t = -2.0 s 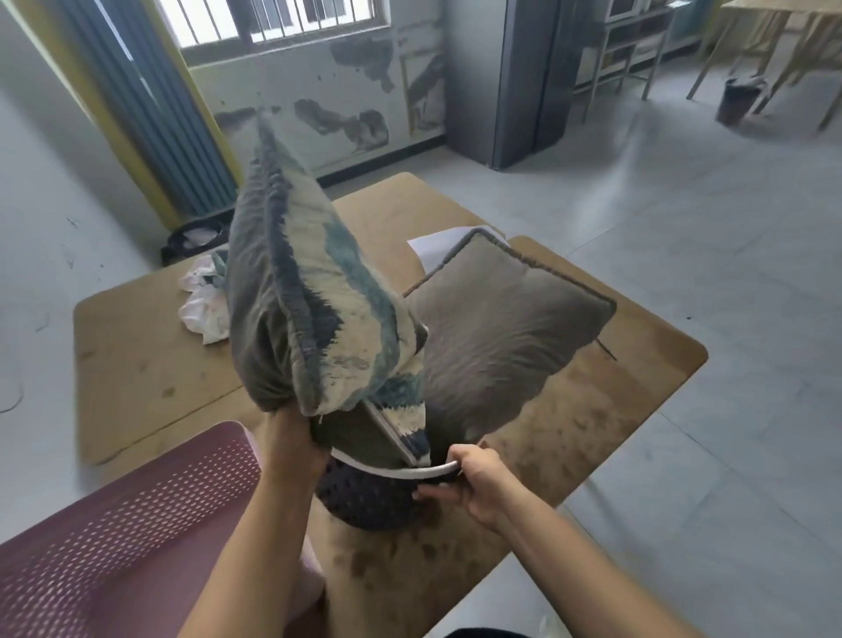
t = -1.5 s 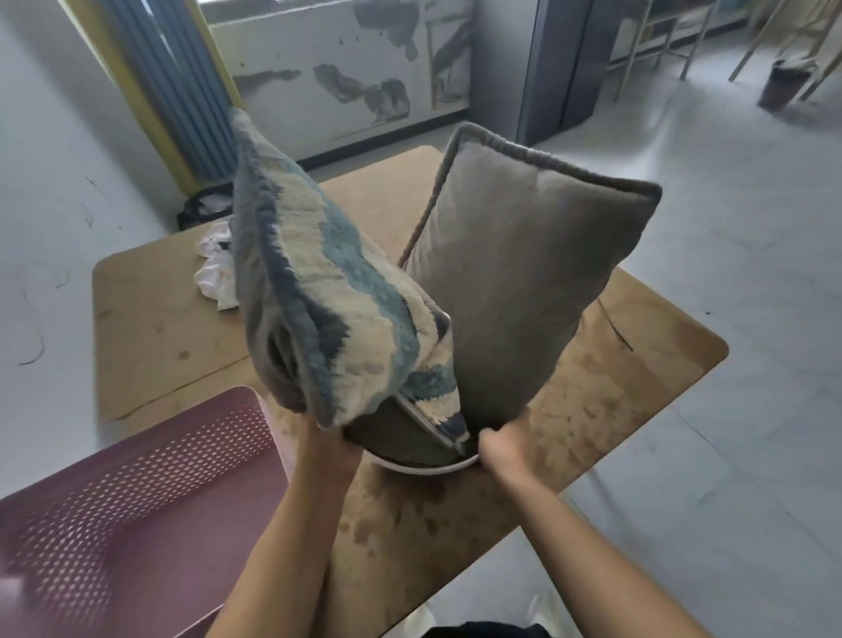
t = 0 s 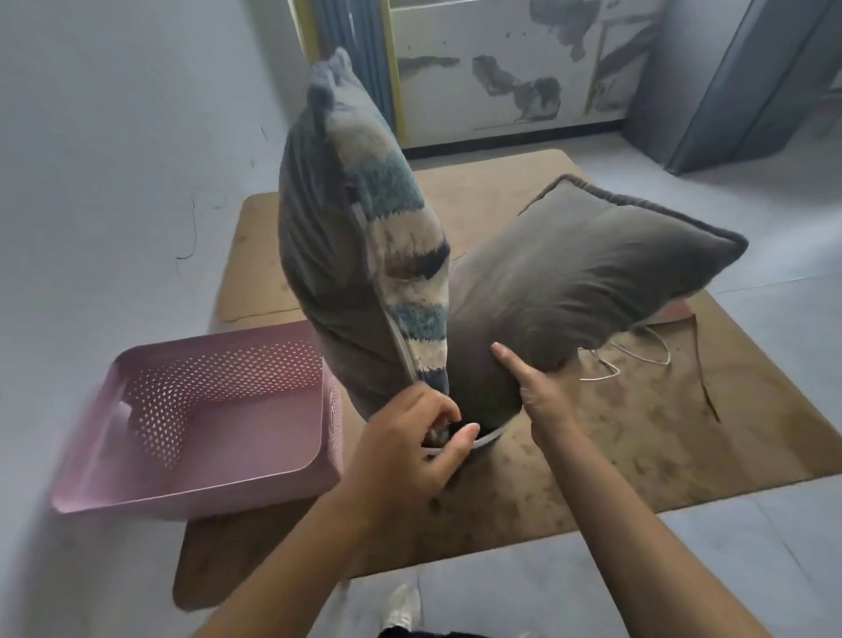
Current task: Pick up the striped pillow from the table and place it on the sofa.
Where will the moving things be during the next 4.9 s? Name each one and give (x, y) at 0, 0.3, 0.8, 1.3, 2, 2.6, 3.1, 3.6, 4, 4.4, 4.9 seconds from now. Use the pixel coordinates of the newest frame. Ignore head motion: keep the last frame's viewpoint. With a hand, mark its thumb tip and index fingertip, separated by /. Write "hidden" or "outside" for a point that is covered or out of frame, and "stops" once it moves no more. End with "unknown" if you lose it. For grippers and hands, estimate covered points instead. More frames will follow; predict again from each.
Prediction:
zigzag striped pillow with gray back: (566, 289) (616, 289) (636, 206) (725, 177) outside hidden hidden hidden hidden hidden hidden
zigzag striped pillow with gray back: (368, 257) (457, 250) (469, 261) (463, 288) (541, 401) outside hidden hidden hidden hidden hidden
dark perforated basket with white rim: (463, 438) (477, 444) (465, 436) (413, 421) (393, 353) outside hidden hidden hidden hidden hidden
left hand: (471, 427)/(452, 427) (483, 461)/(454, 426) (477, 446)/(444, 442) (482, 441)/(469, 405) (448, 463)/(432, 474) unknown
right hand: (492, 346)/(526, 329) (505, 363)/(528, 337) (539, 336)/(554, 320) (743, 181)/outside outside unknown

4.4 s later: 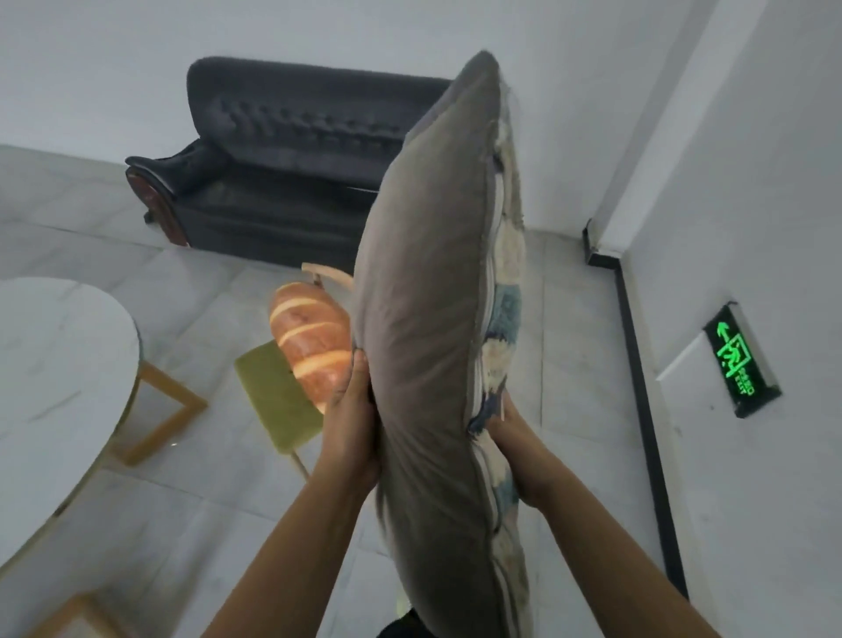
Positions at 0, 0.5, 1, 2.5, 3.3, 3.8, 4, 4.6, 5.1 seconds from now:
zigzag striped pillow with gray back: (441, 355) (489, 205) (409, 139) (353, 119) (370, 166) stops
left hand: (370, 346)/(394, 346) (478, 137)/(469, 175) (396, 111)/(383, 111) (334, 119)/(339, 112) (357, 166)/(356, 153) (347, 162)/(340, 155) (356, 167)/(349, 159) (351, 172)/(334, 175) (359, 163)/(348, 156)
right hand: (463, 410)/(464, 377) (505, 202)/(510, 199) (445, 97)/(432, 120) (359, 118)/(372, 118) (377, 175)/(390, 161) (363, 165)/(376, 158) (368, 169)/(384, 163) (367, 184)/(390, 188) (387, 164)/(405, 170)

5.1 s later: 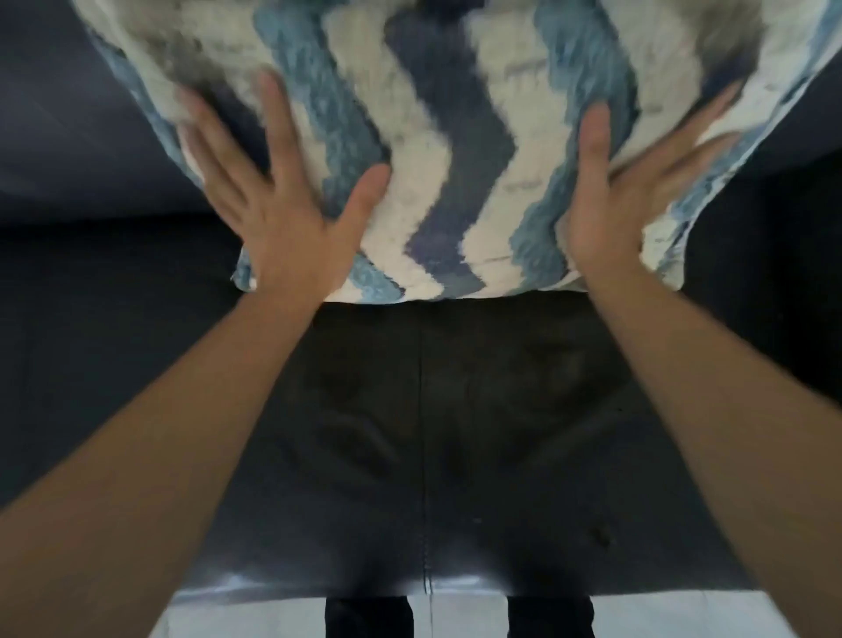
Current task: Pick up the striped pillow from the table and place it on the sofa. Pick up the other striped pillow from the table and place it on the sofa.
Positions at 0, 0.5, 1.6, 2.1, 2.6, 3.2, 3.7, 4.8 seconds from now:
zigzag striped pillow with gray back: (454, 132) (450, 162) (454, 161) (490, 152) (490, 152) (490, 152) hidden hidden
left hand: (384, 167)/(269, 100) (402, 290)/(318, 223) (341, 291)/(355, 198) (290, 569)/(121, 317) unknown
right hand: (586, 119)/(704, 123) (513, 261)/(621, 211) (522, 277)/(663, 184) (840, 528)/(822, 343) unknown

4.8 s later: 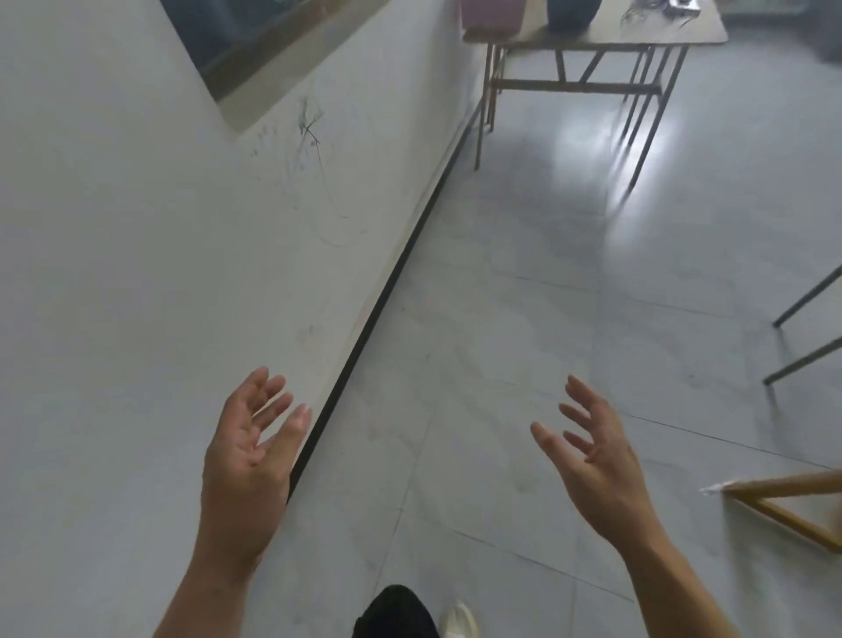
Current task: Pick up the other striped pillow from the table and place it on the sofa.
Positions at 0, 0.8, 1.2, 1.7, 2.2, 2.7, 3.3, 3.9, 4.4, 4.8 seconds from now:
zigzag striped pillow with gray back: hidden outside outside outside outside outside outside outside outside (710, 18)
left hand: (298, 412)/(272, 369) (480, 59)/(474, 46) outside outside outside outside outside outside outside outside/(781, 18)
right hand: (536, 430)/(567, 379) (584, 111)/(604, 93) (585, 26)/(598, 16) outside outside outside outside outside outside (679, 60)/(663, 89)

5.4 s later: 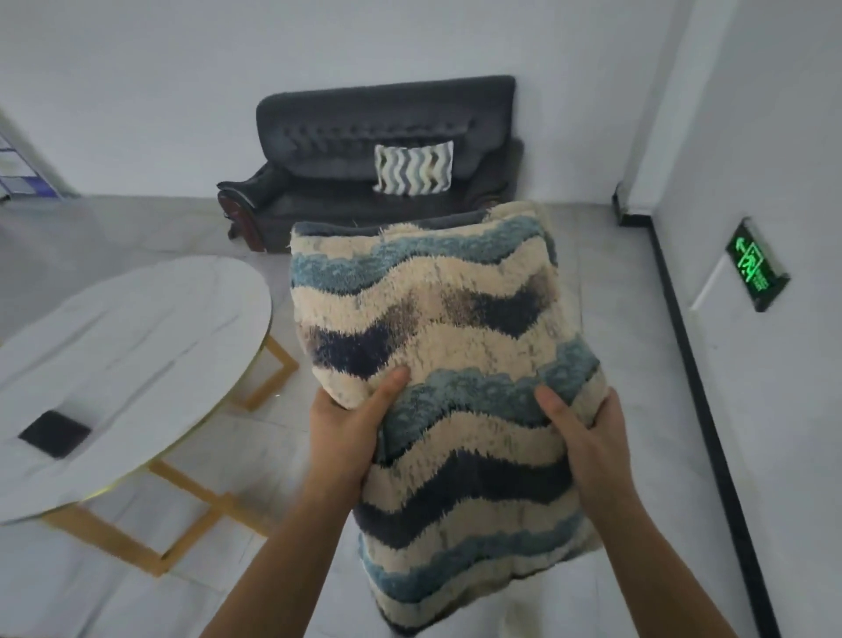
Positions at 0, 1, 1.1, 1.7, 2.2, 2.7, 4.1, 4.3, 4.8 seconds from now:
zigzag striped pillow with gray back: (454, 401) (491, 83) (487, 74) (404, 62) (330, 63) (291, 66) (308, 148) (311, 153) (312, 155)
left hand: (409, 377)/(386, 360) (464, 101)/(455, 110) (460, 98)/(450, 112) (393, 88)/(383, 78) (322, 76)/(319, 84) (283, 82)/(278, 88) (308, 163)/(303, 157) (311, 164)/(307, 159) (308, 171)/(296, 171)
right hand: (541, 389)/(567, 369) (525, 115)/(528, 108) (516, 107)/(517, 97) (404, 105)/(403, 94) (347, 100)/(343, 93) (310, 99)/(313, 95) (316, 164)/(324, 155) (319, 165)/(328, 157) (325, 179)/(340, 172)

